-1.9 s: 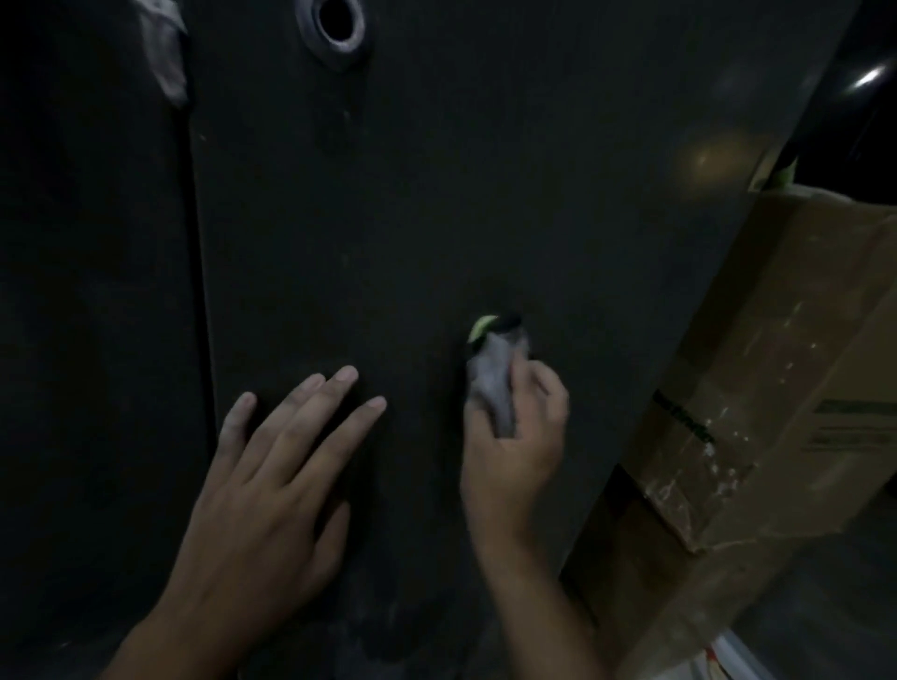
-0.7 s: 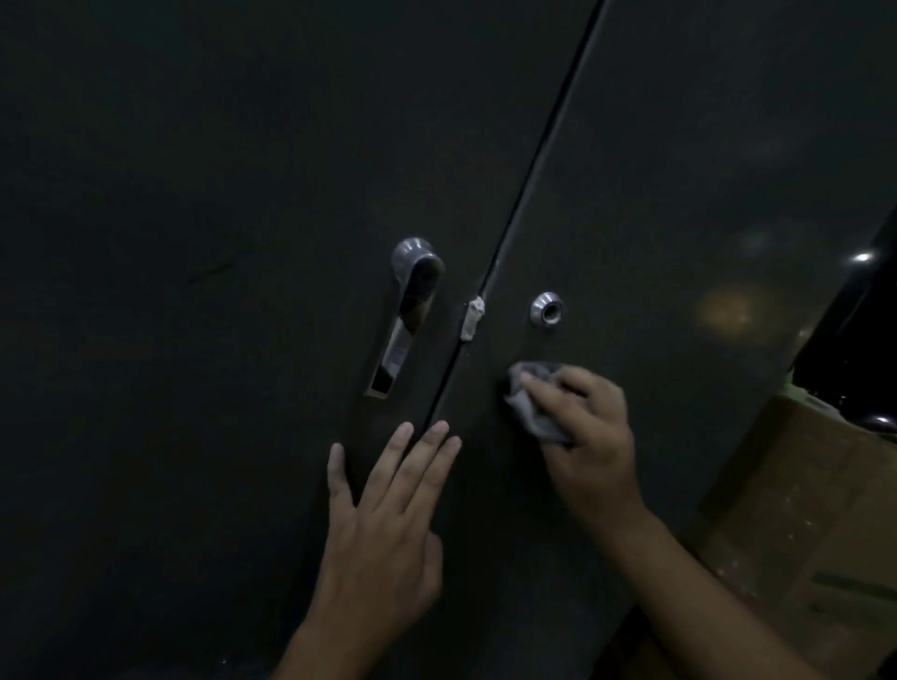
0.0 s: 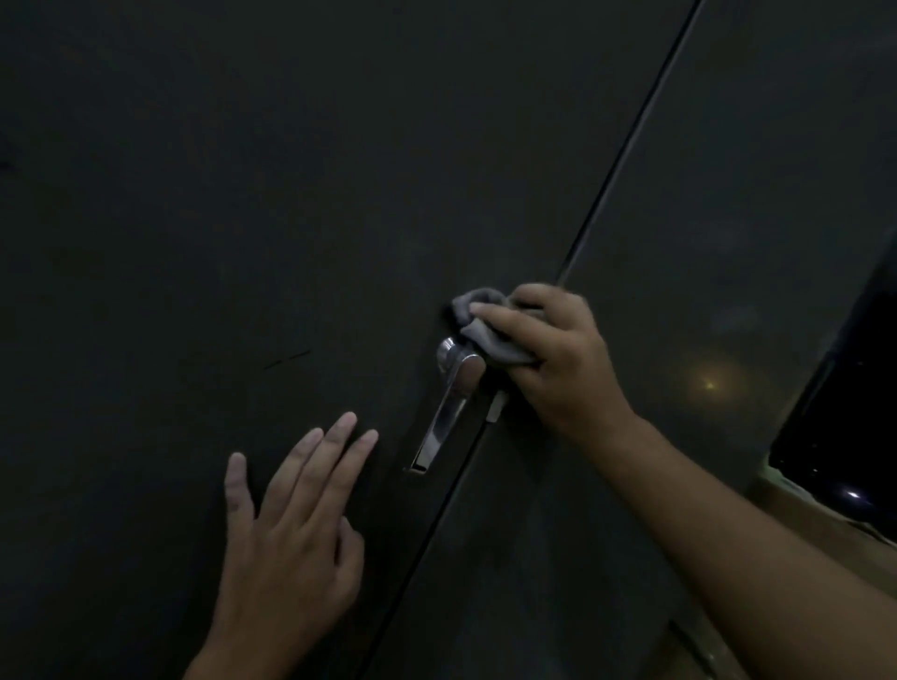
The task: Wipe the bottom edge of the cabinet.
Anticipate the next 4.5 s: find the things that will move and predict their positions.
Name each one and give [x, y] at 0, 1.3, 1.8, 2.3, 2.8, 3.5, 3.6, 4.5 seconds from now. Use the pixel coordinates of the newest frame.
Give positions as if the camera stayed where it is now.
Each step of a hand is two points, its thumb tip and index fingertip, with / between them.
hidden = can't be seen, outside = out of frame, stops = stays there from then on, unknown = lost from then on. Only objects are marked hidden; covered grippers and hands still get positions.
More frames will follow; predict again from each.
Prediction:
gray and green cleaning cloth: [493, 325] [304, 352] [190, 297] outside outside outside outside outside
left hand: [347, 532]/[367, 434] [175, 459]/[209, 376] outside outside outside outside outside outside
right hand: [500, 337]/[488, 299] [302, 348]/[284, 325] [194, 297]/[177, 262] outside outside outside outside outside

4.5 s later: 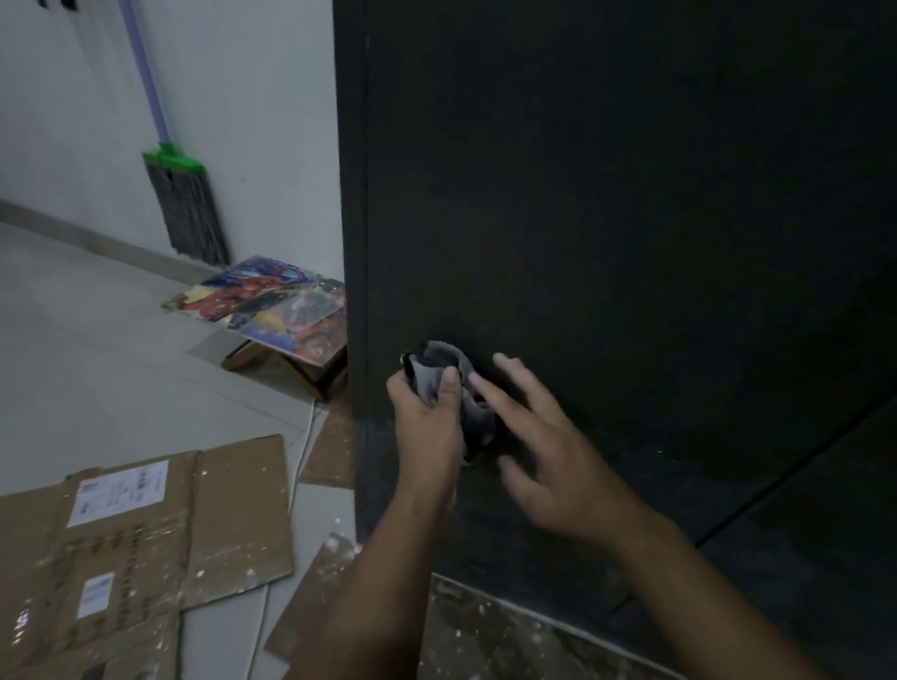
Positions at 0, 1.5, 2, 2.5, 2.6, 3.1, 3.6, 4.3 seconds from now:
gray and green cleaning cloth: [448, 393] [706, 496] [717, 439] [685, 412] [644, 371] [474, 423] [374, 436] [394, 460]
left hand: [446, 369]/[425, 363] [769, 530]/[763, 486] [728, 457]/[749, 410] [682, 432]/[717, 393] [629, 401]/[645, 347] [470, 449]/[469, 413] [359, 432]/[351, 422] [384, 457]/[375, 447]
right hand: [506, 455]/[473, 370] [851, 483]/outside [803, 489]/[865, 427] [791, 494]/[861, 420] [773, 486]/[834, 411] [601, 466]/[601, 388] [507, 454]/[508, 387] [511, 441]/[503, 385]

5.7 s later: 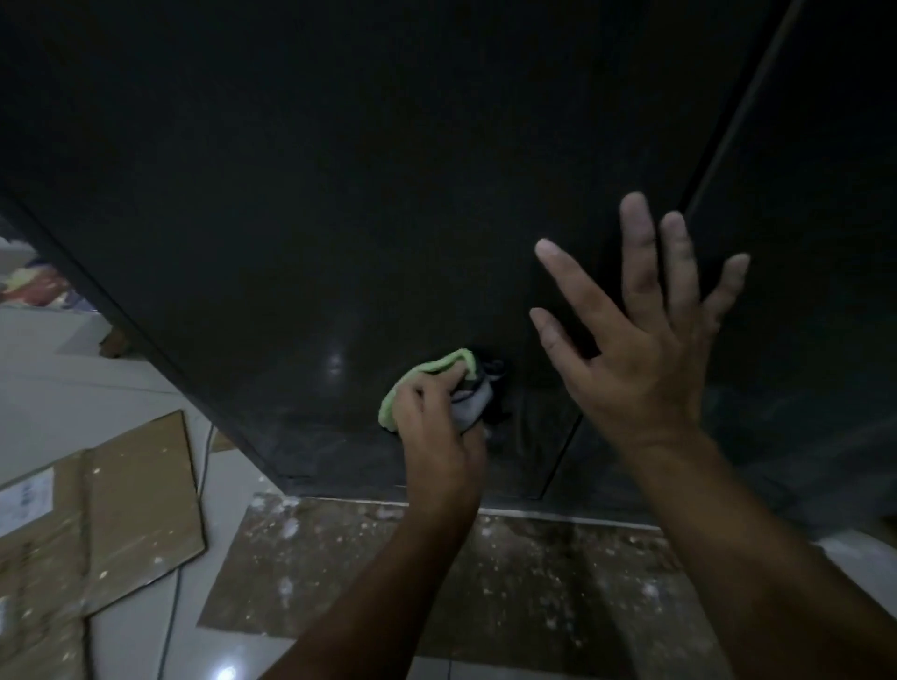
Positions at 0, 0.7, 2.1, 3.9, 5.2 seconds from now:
gray and green cleaning cloth: [448, 390] [552, 366] [734, 429] outside [892, 517]
left hand: [469, 400]/[455, 366] [588, 395]/[568, 336] [597, 371]/[622, 339] [829, 423]/outside [817, 427]/outside
right hand: [548, 300]/[554, 234] [682, 350]/[698, 272] [718, 416]/[810, 403] outside outside

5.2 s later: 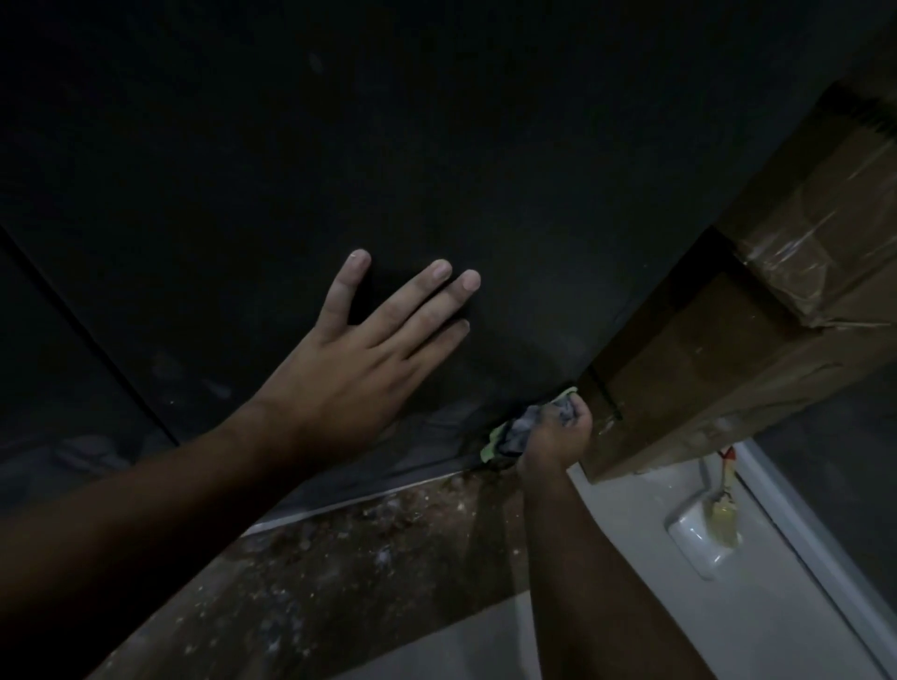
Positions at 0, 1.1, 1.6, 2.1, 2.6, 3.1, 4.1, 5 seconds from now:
gray and green cleaning cloth: [533, 426] [420, 448] [224, 426] [233, 436] [153, 466] [113, 489] outside outside
left hand: [404, 380]/[456, 305] [224, 428]/[288, 343] outside/[11, 325] outside outside outside outside outside
right hand: [552, 410]/[570, 399] [444, 428]/[468, 409] [197, 446]/[172, 429] [187, 457]/[140, 448] [95, 513]/[38, 498] [116, 513]/[75, 491] [2, 533]/outside outside

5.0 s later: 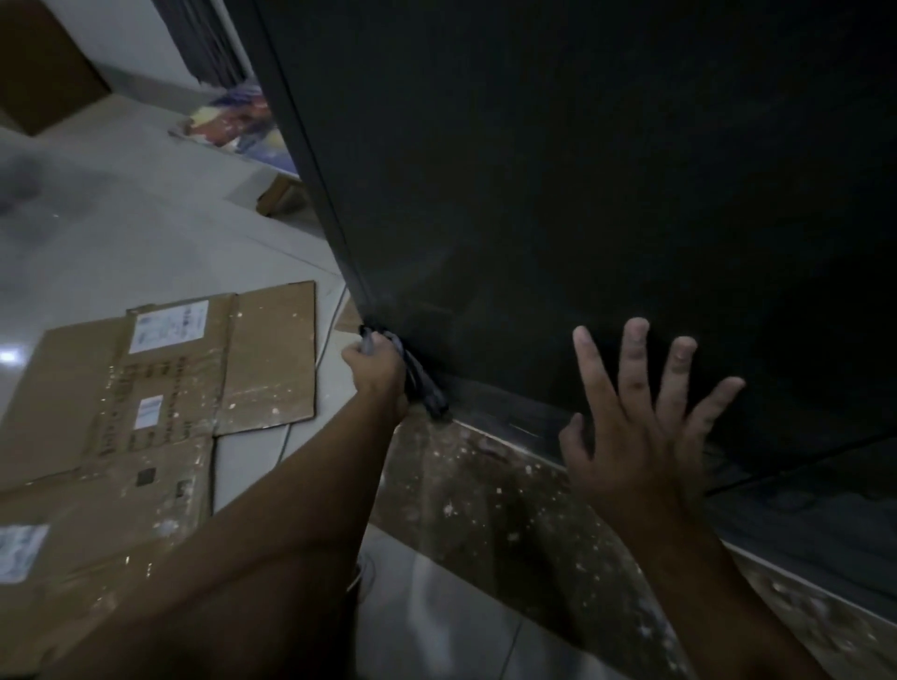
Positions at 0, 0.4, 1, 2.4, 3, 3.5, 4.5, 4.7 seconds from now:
gray and green cleaning cloth: [399, 365] [430, 309] [370, 324] [418, 358] [476, 409] [400, 392] [483, 389] [527, 417]
left hand: [374, 335]/[372, 344] [431, 291]/[412, 285] [334, 288]/[337, 297] [414, 347]/[403, 342] [464, 397]/[461, 393] [384, 375]/[396, 379] [484, 386]/[471, 387] [527, 411]/[515, 407]
right hand: [585, 415]/[596, 329] [569, 396]/[568, 324] [567, 392]/[570, 326] [577, 411]/[553, 359] [585, 416]/[558, 357] [590, 421]/[559, 366] [655, 452]/[623, 381] [687, 470]/[659, 390]

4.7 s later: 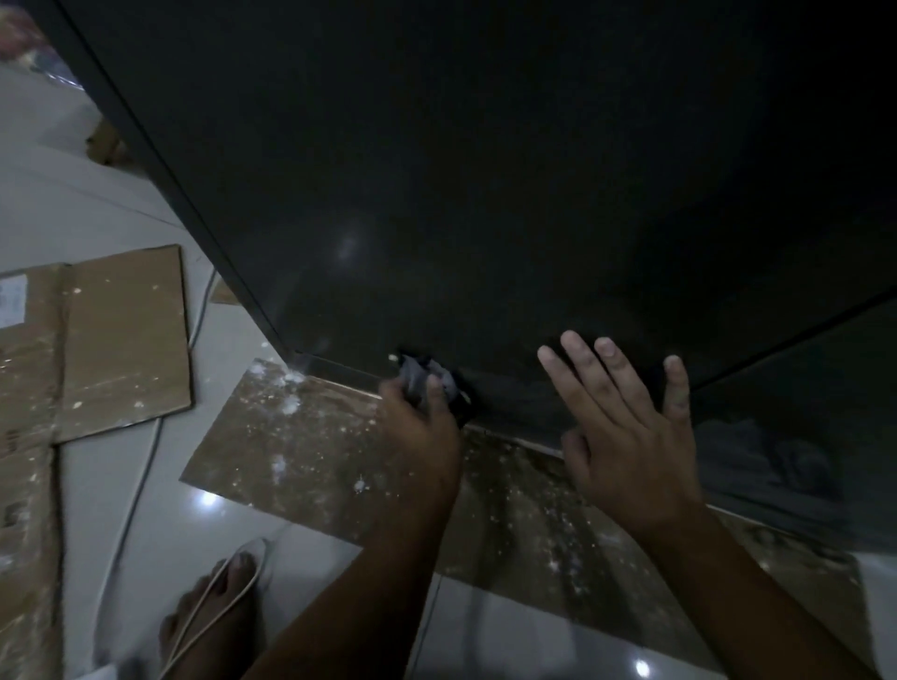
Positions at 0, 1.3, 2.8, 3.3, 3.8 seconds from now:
gray and green cleaning cloth: [430, 381] [519, 408] [518, 435] [661, 454] [591, 426]
left hand: [430, 375]/[418, 372] [525, 410]/[514, 402] [533, 441]/[520, 423] [649, 456]/[643, 444] [512, 422]/[517, 396]
right hand: [584, 417]/[555, 341] [678, 454]/[734, 363] [637, 456]/[672, 370] unknown

